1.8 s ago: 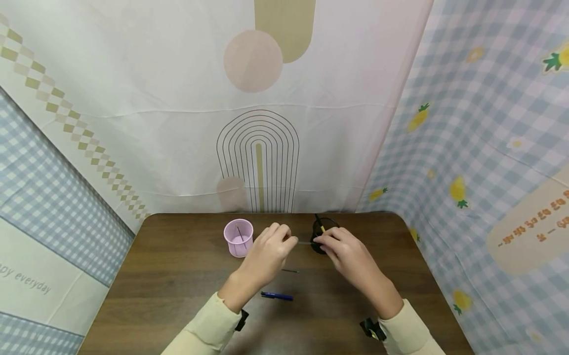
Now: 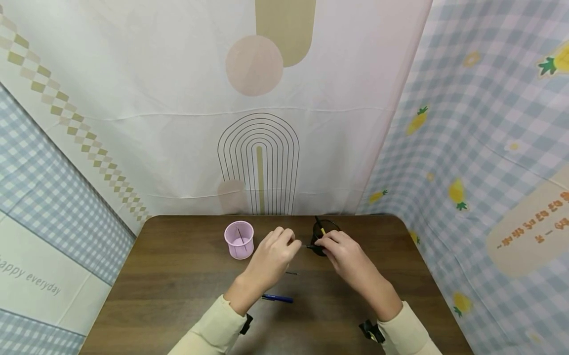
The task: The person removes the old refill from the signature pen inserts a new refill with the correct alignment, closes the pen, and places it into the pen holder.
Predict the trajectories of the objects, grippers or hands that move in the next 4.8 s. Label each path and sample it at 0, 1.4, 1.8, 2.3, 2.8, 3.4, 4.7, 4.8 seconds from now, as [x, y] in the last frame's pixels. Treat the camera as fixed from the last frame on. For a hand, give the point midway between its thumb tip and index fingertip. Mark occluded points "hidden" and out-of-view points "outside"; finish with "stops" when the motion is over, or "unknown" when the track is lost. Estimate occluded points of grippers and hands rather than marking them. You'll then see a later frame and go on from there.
left hand: [298, 245] [301, 243] [292, 245] [284, 254] [287, 276] [285, 293] stops

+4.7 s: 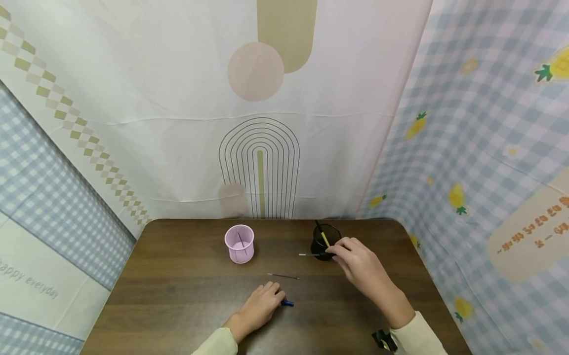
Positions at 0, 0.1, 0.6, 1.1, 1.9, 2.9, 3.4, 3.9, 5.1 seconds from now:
blue pen barrel: [286, 303] [286, 302] [286, 289] [284, 275] [280, 256] [290, 249] [295, 250] [300, 250] [304, 247]
left hand: [283, 300] [283, 298] [279, 286] [275, 273] [272, 255] [282, 248] [286, 248] [291, 248] [297, 248]

